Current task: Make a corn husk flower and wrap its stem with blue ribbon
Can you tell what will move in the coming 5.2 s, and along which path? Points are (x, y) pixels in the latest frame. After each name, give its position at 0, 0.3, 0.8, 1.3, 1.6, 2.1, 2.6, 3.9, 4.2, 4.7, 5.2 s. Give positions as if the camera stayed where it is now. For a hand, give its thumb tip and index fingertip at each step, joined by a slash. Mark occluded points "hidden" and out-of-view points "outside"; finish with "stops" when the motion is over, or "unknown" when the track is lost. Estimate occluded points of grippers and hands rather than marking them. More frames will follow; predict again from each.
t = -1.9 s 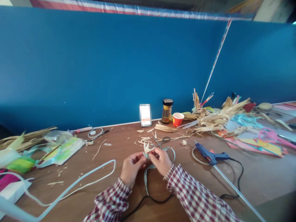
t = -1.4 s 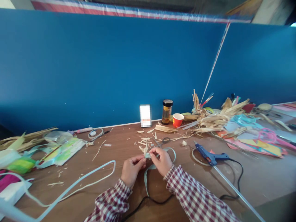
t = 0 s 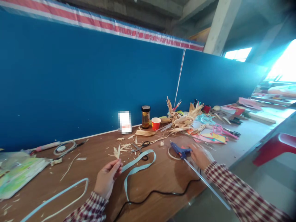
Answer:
blue hot glue gun: (179, 150) (182, 148) (187, 144) (190, 134) (181, 145) (174, 148) (190, 149) (137, 163) stops
thin tape roll ring: (175, 153) (175, 153) (176, 147) (172, 145) (172, 145) (172, 145) (184, 154) (180, 156) stops

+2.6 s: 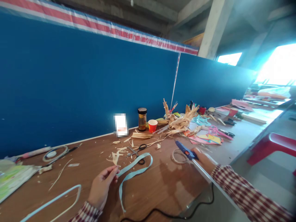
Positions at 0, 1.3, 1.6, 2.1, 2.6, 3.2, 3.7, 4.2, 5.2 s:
blue hot glue gun: (186, 152) (132, 168) stops
right hand: (191, 157)/(190, 155) (138, 175)/(135, 181) stops

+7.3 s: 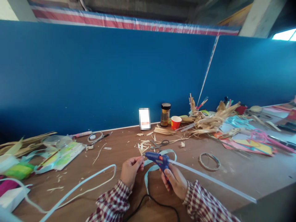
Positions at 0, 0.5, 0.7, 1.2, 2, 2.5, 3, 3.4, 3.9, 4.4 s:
corn husk flower: (142, 150) (142, 151) (140, 150) (139, 150) (134, 145) (135, 146) (144, 150) stops
light blue ribbon: (153, 168) (153, 168) (153, 168) (153, 168) (153, 168) (146, 173) (152, 168) stops
blue hot glue gun: (160, 160) (159, 161) (160, 160) (197, 161) (212, 160) stops
left hand: (144, 157)/(144, 160) (144, 159)/(144, 160) (143, 158)/(144, 160) (142, 157)/(141, 157) (137, 153)/(137, 153) (138, 154)/(138, 154) (144, 159)/(142, 158) (145, 160)/(140, 153) stops
right hand: (165, 168)/(160, 172) (163, 169)/(161, 174) (165, 168)/(162, 172) (207, 170)/(204, 165) (179, 164)/(174, 163) (144, 161)/(144, 160) (146, 153)/(149, 149) (146, 154)/(148, 152) (146, 153)/(149, 150) (147, 153)/(152, 152)

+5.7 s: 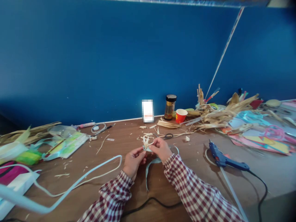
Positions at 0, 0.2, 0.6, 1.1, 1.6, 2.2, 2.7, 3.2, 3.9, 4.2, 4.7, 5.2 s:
left hand: (147, 151)/(144, 147) (147, 151)/(144, 147) (148, 152)/(146, 147) (142, 147)/(143, 149) (145, 149)/(145, 151) stops
right hand: (148, 145)/(154, 144) (148, 146)/(153, 143) (148, 144)/(151, 144) (146, 147)/(149, 145) (147, 147)/(149, 145) (146, 147)/(149, 145) (146, 149)/(149, 143) (147, 148)/(150, 143) (145, 150)/(150, 145) stops

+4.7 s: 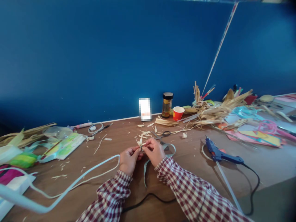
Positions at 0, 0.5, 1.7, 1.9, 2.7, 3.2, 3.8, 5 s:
left hand: (142, 148)/(141, 147) (142, 148)/(140, 145) (142, 147)/(142, 147) (141, 148)/(142, 147) (139, 147)/(140, 145) (141, 147)/(142, 145) (140, 148)/(140, 144) (145, 151)/(140, 140)

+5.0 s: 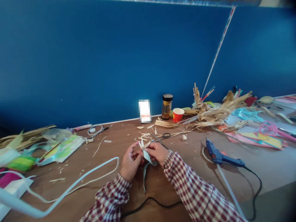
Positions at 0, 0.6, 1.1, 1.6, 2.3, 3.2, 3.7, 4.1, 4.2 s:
corn husk flower: (143, 146) (144, 145) (133, 141) (110, 139) (136, 142) (142, 145) stops
light blue ribbon: (149, 160) (149, 160) (143, 153) (145, 148) (149, 158) (169, 139) stops
left hand: (145, 153)/(139, 143) (144, 152)/(140, 143) (137, 149)/(134, 145) (118, 143)/(116, 142) (138, 149)/(136, 145) (143, 153)/(142, 149) (144, 153)/(142, 153) stops
right hand: (143, 149)/(142, 151) (142, 149)/(142, 151) (144, 163)/(144, 158) (169, 152)/(164, 149) (147, 149)/(146, 144) (144, 149)/(145, 147) (145, 149)/(146, 147) (145, 145)/(146, 149) (144, 147)/(145, 150)

